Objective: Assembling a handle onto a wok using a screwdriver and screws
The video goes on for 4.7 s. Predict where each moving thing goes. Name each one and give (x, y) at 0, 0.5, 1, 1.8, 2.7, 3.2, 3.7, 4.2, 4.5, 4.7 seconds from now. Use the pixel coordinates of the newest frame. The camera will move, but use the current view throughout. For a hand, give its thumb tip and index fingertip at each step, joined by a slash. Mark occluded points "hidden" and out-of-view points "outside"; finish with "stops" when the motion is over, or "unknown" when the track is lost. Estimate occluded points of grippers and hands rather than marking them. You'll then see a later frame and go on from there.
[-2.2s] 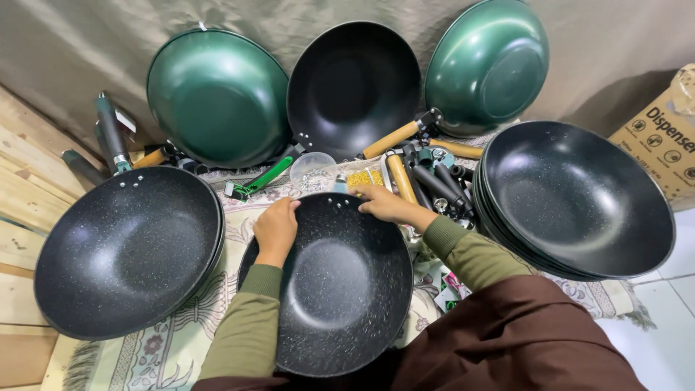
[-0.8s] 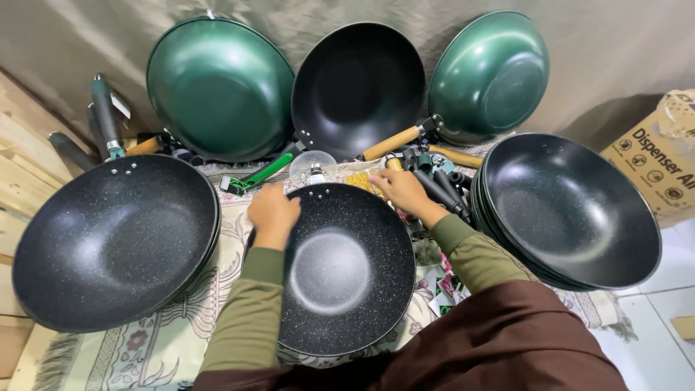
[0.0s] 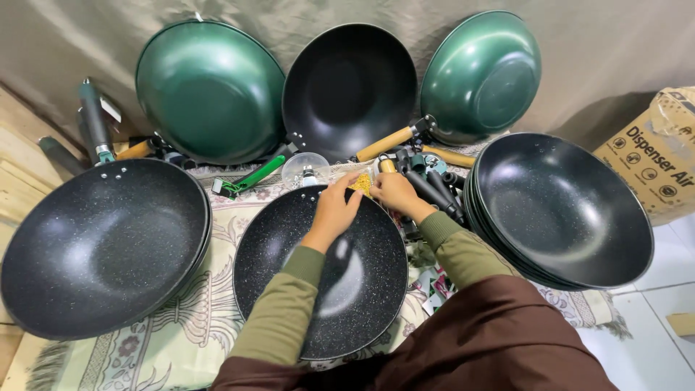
screwdriver with red and white striped grip: (378, 180) (372, 169) (312, 219) (351, 206) (314, 249) (312, 241) stops
left hand: (361, 191)/(359, 174) (329, 209)/(328, 195) (329, 226)/(325, 222) (288, 212)/(288, 204) (322, 248)/(311, 228) (320, 245)/(310, 230) (317, 243)/(306, 229) (313, 244)/(294, 221) (316, 242)/(301, 226) (317, 244)/(309, 230)
right hand: (368, 190)/(376, 189) (367, 164)/(367, 157) (319, 216)/(318, 208) (340, 229)/(351, 209) (310, 279)/(312, 262) (312, 267)/(312, 257) (312, 260)/(310, 256) (314, 267)/(315, 257) (315, 267)/(316, 259) (318, 263)/(315, 256)

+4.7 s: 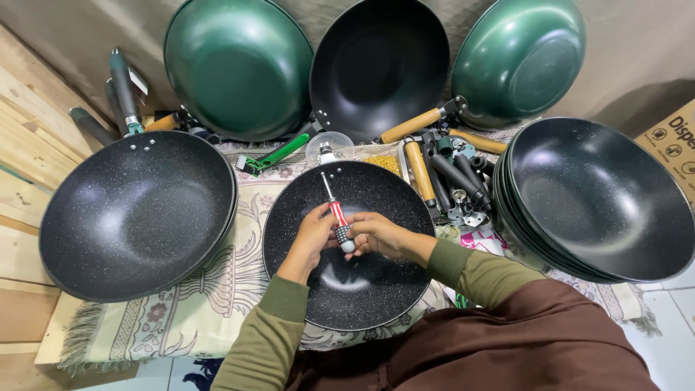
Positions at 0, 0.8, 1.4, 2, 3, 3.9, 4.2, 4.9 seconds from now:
right hand: (343, 236)/(339, 230) (338, 237)/(332, 225) (342, 232)/(340, 215) (338, 230)/(332, 217) (339, 236)/(336, 217) (342, 233)/(339, 224) stops

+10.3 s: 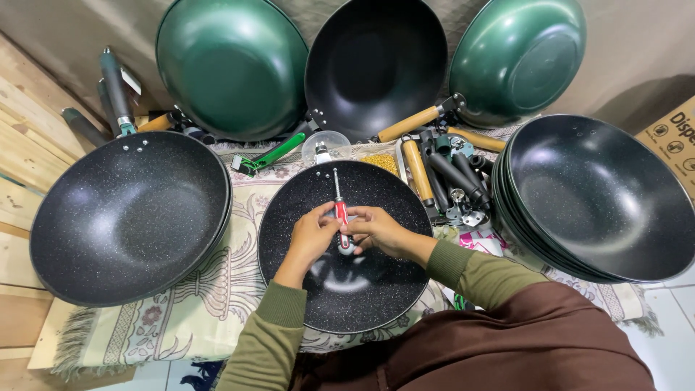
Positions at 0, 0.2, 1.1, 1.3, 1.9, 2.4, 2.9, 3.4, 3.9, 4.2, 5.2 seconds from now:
left hand: (341, 222)/(334, 205) (340, 221)/(334, 204) (346, 227)/(342, 208) (354, 238)/(340, 207) (360, 232)/(338, 207) (359, 234)/(337, 207) (358, 230)/(333, 204) stops
right hand: (339, 231)/(337, 216) (339, 229)/(337, 215) (342, 221)/(340, 212) (343, 219)/(340, 212) (345, 217)/(347, 225) stops

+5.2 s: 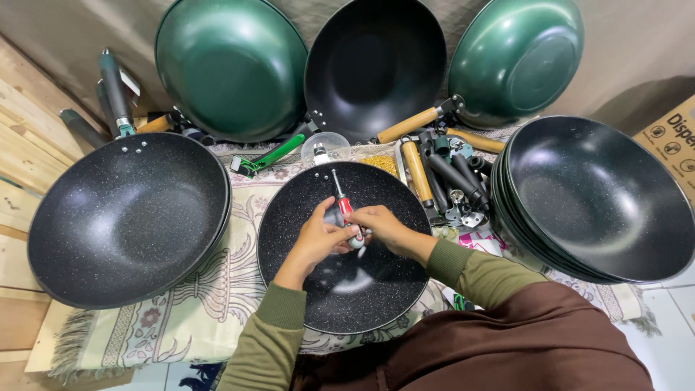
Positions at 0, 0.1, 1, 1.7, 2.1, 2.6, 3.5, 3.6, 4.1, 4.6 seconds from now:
screwdriver with red and white striped grip: (345, 207) (345, 207) (346, 207) (348, 207) (356, 209) (424, 152) (422, 181) (421, 180) hidden hidden
left hand: (357, 228)/(332, 202) (358, 230)/(334, 203) (359, 232)/(335, 202) (357, 234)/(339, 208) (366, 236)/(346, 207) (434, 189)/(418, 157) (427, 195)/(422, 176) (429, 196)/(424, 176) (385, 169)/(357, 135) (369, 170)/(334, 137)
right hand: (345, 217)/(350, 228) (344, 216)/(349, 228) (345, 217)/(354, 226) (344, 218)/(346, 225) (349, 225)/(352, 226) (415, 163)/(419, 159) (421, 184)/(428, 186) (423, 180)/(427, 185) (400, 170)/(395, 163) (402, 178)/(405, 179)

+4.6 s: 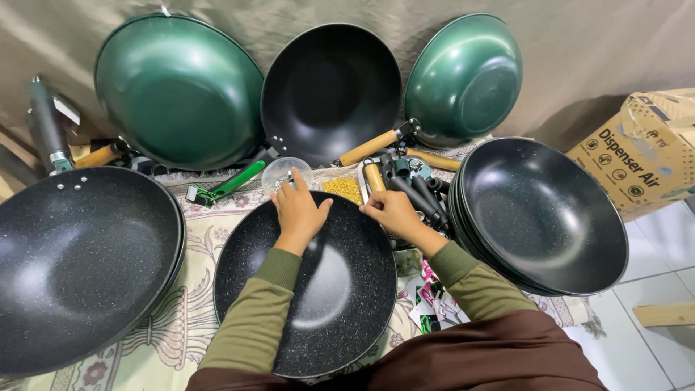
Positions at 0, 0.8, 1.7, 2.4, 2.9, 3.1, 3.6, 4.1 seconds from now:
black speckled wok with metal bracket: (305, 283) (301, 294) (301, 304) stops
black tubular wok handle: (414, 197) (414, 197) hidden hidden (402, 177) (402, 176) (369, 190) (348, 215)
left hand: (329, 202)/(292, 171) (355, 217)/(341, 180) (377, 238)/(356, 203) (389, 226)/(373, 204) (411, 185)/(397, 178) (409, 186)/(400, 177) (368, 222)/(365, 171) (338, 225)/(352, 191)
right hand: (363, 209)/(366, 209) (383, 254)/(388, 250) (369, 214)/(370, 212) (382, 203)/(384, 201) (407, 189)/(416, 186) (405, 190)/(415, 190) (364, 203)/(371, 180) (345, 225)/(349, 207)

